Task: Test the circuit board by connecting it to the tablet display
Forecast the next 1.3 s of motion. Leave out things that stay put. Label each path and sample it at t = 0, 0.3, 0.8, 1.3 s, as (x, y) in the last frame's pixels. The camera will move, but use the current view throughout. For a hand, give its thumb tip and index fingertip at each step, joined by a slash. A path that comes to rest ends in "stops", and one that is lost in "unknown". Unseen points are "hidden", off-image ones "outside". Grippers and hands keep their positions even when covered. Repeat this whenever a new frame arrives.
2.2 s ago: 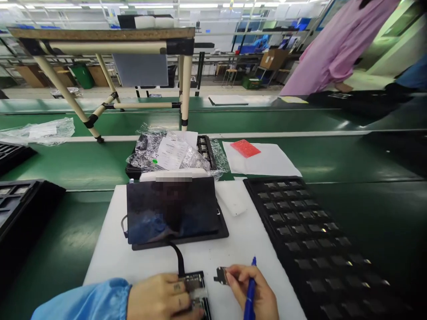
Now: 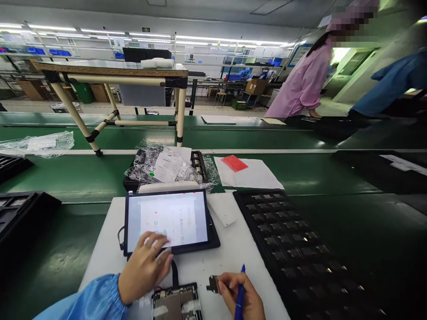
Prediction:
small dark circuit board: (213, 284) (206, 290) (203, 293) (203, 293)
blue pen: (240, 295) (232, 303) (228, 308) (227, 311)
left hand: (171, 254)/(171, 257) outside (186, 304)/(192, 297) (187, 308)/(192, 298)
right hand: (221, 282)/(230, 291) (213, 291)/(221, 296) (212, 294)/(219, 304) (212, 295)/(219, 305)

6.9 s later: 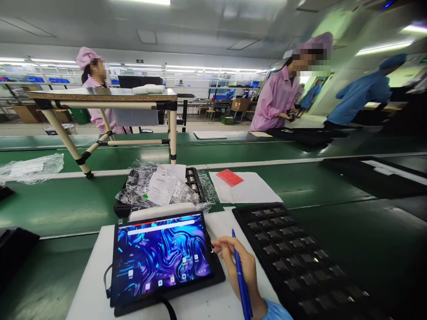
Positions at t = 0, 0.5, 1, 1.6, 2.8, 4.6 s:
blue pen: (241, 277) (241, 278) (244, 285) (247, 315) outside outside
right hand: (222, 242)/(216, 244) (221, 243)/(216, 243) (227, 244)/(221, 243) (223, 264)/(214, 264) outside outside

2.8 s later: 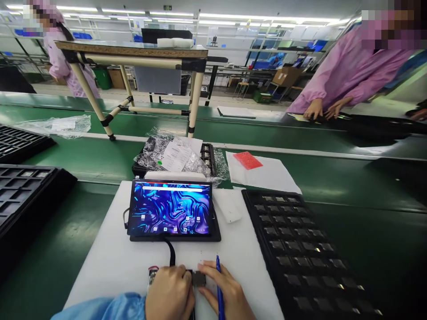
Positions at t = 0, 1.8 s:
small dark circuit board: (199, 279) (224, 272)
blue pen: (220, 290) (260, 295)
left hand: (184, 286)/(187, 290) (186, 276)/(187, 280)
right hand: (207, 286)/(197, 269) (234, 274)/(252, 299)

